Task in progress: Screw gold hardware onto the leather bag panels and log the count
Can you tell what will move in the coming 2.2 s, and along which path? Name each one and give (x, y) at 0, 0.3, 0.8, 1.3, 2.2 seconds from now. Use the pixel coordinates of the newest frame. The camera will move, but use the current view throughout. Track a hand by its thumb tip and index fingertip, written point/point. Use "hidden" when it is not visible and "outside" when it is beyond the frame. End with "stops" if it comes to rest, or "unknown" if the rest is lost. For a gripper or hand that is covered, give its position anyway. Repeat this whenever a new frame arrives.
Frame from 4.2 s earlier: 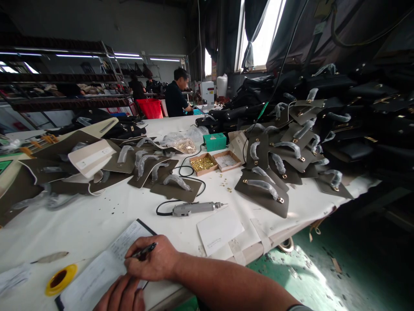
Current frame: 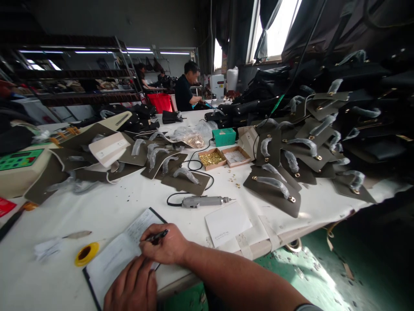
black pen: (154, 237) (157, 239) (159, 240) (155, 241) (158, 270)
right hand: (141, 249)/(140, 246) (139, 249)/(140, 249) (138, 253)/(146, 249) (138, 251)/(148, 246) outside/(161, 238)

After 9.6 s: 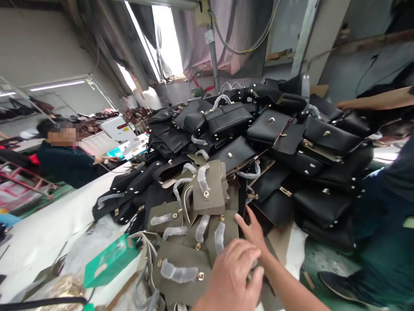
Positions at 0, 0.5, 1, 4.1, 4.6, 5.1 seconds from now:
left hand: (259, 273)/(263, 260) (238, 220)/(240, 201) (237, 209)/(240, 200) unknown
right hand: (240, 216)/(244, 207) (243, 215)/(239, 213) (249, 198)/(248, 195) unknown

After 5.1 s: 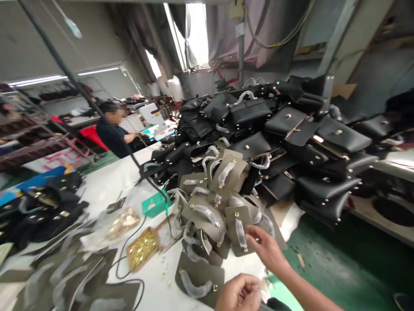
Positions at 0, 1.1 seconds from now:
olive leather panel with wrapped handle: (228, 173) (224, 183)
left hand: (257, 294)/(259, 284) (195, 224)/(190, 217)
right hand: (247, 236)/(243, 230) (227, 192)/(229, 194)

